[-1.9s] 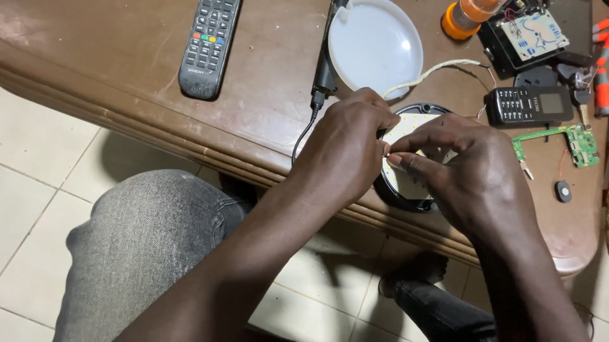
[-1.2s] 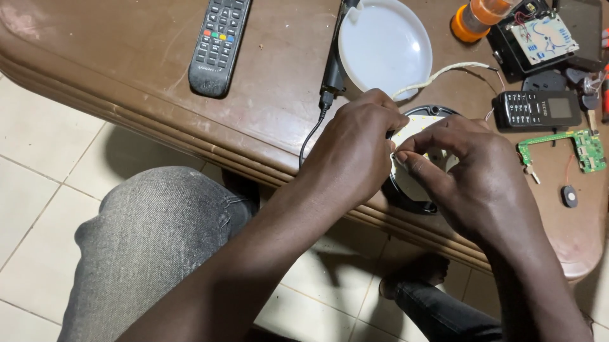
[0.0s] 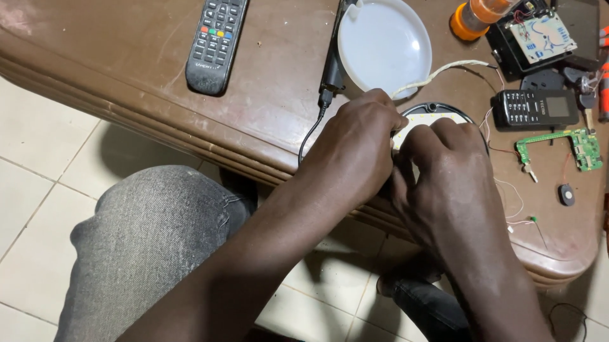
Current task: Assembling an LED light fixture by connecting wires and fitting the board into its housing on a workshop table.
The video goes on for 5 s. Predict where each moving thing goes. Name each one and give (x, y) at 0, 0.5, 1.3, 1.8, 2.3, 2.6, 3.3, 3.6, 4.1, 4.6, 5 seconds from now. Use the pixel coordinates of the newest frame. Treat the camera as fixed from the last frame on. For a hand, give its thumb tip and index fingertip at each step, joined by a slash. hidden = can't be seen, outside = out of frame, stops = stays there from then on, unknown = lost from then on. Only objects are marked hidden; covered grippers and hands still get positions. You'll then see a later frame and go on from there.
tiny silver screw: hidden hidden (411, 153) (467, 139) (466, 141) (455, 145) (494, 143) (424, 154) (447, 145) (436, 145) (402, 156)
left hand: (374, 137)/(403, 146) (380, 144)/(382, 143) (379, 148)/(399, 145) (403, 182)/(406, 126) (399, 163)/(409, 141) (403, 184)/(403, 136) (426, 187)/(415, 148) (421, 172)/(429, 131) (444, 139)/(441, 162) (430, 133)/(429, 150) (383, 147)/(400, 135)
right hand: (398, 164)/(410, 164) (412, 171)/(402, 160) (429, 158)/(428, 157) (481, 142)/(475, 145) (477, 145)/(466, 149) (467, 147)/(460, 150) (504, 151)/(498, 149) (436, 156)/(428, 157) (451, 152)/(448, 147) (442, 152)/(441, 144) (423, 164)/(410, 152)

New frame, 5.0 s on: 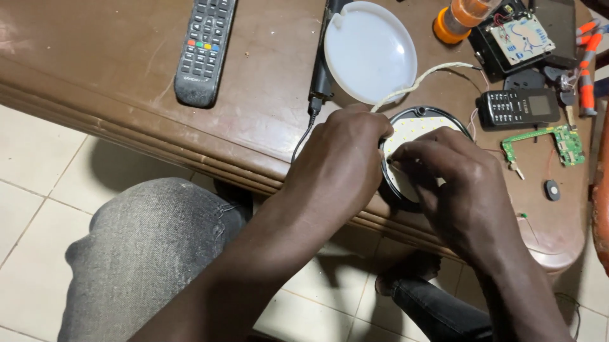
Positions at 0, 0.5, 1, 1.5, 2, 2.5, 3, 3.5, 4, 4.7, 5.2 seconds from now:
tiny silver screw: (389, 160) (388, 159) (387, 158) (393, 155) (399, 151) hidden hidden hidden hidden hidden hidden
left hand: (370, 152)/(387, 139) (364, 152)/(365, 167) (365, 151)/(368, 169) (362, 149)/(365, 167) (401, 156)/(388, 145) (396, 157)/(390, 155) (394, 159)/(392, 150) (392, 158)/(390, 157) stops
right hand: (410, 167)/(397, 156) (405, 167)/(392, 157) (396, 160)/(392, 158) (403, 163)/(394, 158) (416, 163)/(403, 150) (509, 143)/(497, 133) (604, 164)/(600, 164) outside outside outside (604, 157)/(600, 152)

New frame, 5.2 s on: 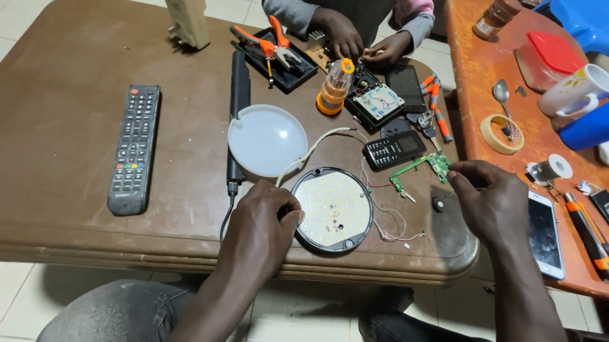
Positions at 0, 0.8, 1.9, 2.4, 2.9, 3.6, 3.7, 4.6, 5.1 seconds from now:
black-handled screwdriver: hidden hidden hidden hidden hidden (306, 72) (308, 66) (407, 194) (343, 209)
round LED board in black housing: (331, 209) (330, 210) (330, 212) (328, 212) (315, 209) (302, 212) (308, 212) (327, 214) (327, 212)
left hand: (298, 215)/(298, 216) (298, 215)/(298, 216) (273, 207)/(288, 205) (272, 198)/(288, 194) (292, 207)/(303, 201) (284, 209)/(298, 196) (291, 211)/(303, 197) (287, 205)/(292, 195) (287, 216)/(296, 208)
right hand: (452, 174)/(451, 170) (431, 180)/(431, 178) (430, 183)/(430, 183) (425, 182)/(425, 180) (305, 52)/(297, 19) (317, 65)/(306, 37) (309, 63)/(309, 33) (429, 184)/(424, 164) (359, 201)/(360, 182)

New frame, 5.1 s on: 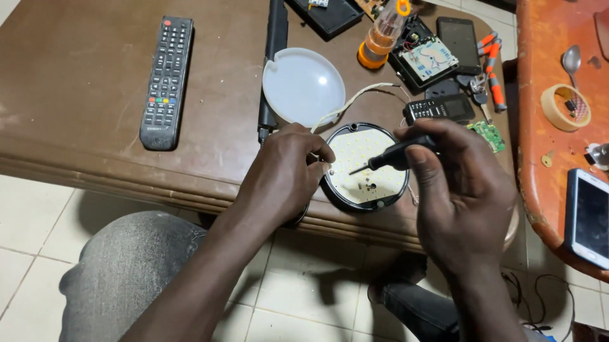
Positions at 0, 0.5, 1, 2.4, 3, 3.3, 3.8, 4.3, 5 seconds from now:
black-handled screwdriver: (395, 155) (362, 155) (357, 157) (351, 156) (349, 148) (351, 151) (353, 151) (355, 158) (349, 154)
left hand: (322, 167)/(332, 159) (319, 167)/(332, 166) (324, 166)/(333, 167) (320, 168)/(338, 171) (317, 171)/(336, 172) (326, 173)/(328, 180) (316, 180)/(335, 159) (316, 171)/(333, 168) (324, 180)/(343, 154)
right hand: (415, 146)/(418, 126) (376, 149)/(380, 131) (369, 149)/(374, 133) (332, 156)/(350, 149) (339, 152)/(346, 130) (325, 153)/(345, 124) (331, 146)/(353, 137) (341, 168)/(355, 141) (331, 150)/(345, 139)

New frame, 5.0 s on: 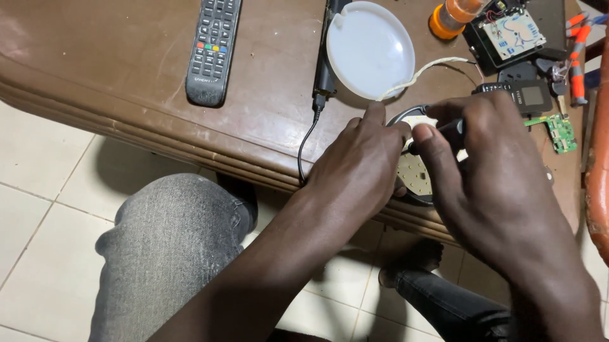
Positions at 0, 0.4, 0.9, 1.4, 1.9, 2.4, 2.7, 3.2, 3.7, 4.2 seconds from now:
black-handled screwdriver: (441, 136) (444, 141) (439, 135) (449, 137) (449, 131) (443, 139) (444, 140) (453, 140) (440, 141) (445, 141)
left hand: (388, 162)/(413, 134) (388, 160)/(407, 135) (389, 167)/(404, 143) (395, 168)/(412, 127) (397, 166)/(407, 131) (398, 164)/(400, 140) (400, 169)/(402, 137) (391, 160)/(399, 136) (393, 160)/(397, 151) (392, 167)/(408, 140)
right hand: (422, 130)/(434, 118) (413, 129)/(459, 140) (414, 140)/(435, 112) (416, 128)/(472, 135) (416, 122)/(472, 145) (436, 131)/(439, 105) (433, 147)/(425, 111) (431, 120)/(489, 153) (420, 151)/(420, 118) (416, 131)/(449, 133)

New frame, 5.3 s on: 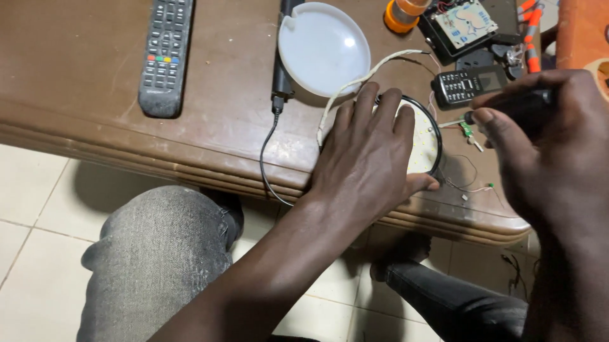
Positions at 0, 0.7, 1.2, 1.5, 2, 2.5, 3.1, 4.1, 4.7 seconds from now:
black-handled screwdriver: (500, 111) (479, 118) (478, 114) (478, 116) (476, 115) (475, 115) (472, 115) (474, 111) (472, 109)
left hand: (435, 185)/(403, 115) (416, 197)/(411, 130) (411, 199)/(410, 131) (411, 199)/(412, 128) stops
right hand: (480, 108)/(519, 91) (476, 122)/(479, 89) (448, 104)/(478, 85) (465, 110)/(484, 66) (467, 108)/(487, 58) (469, 111)/(485, 69) (486, 99)/(485, 70) (463, 88)/(484, 89) (479, 90)/(487, 81)

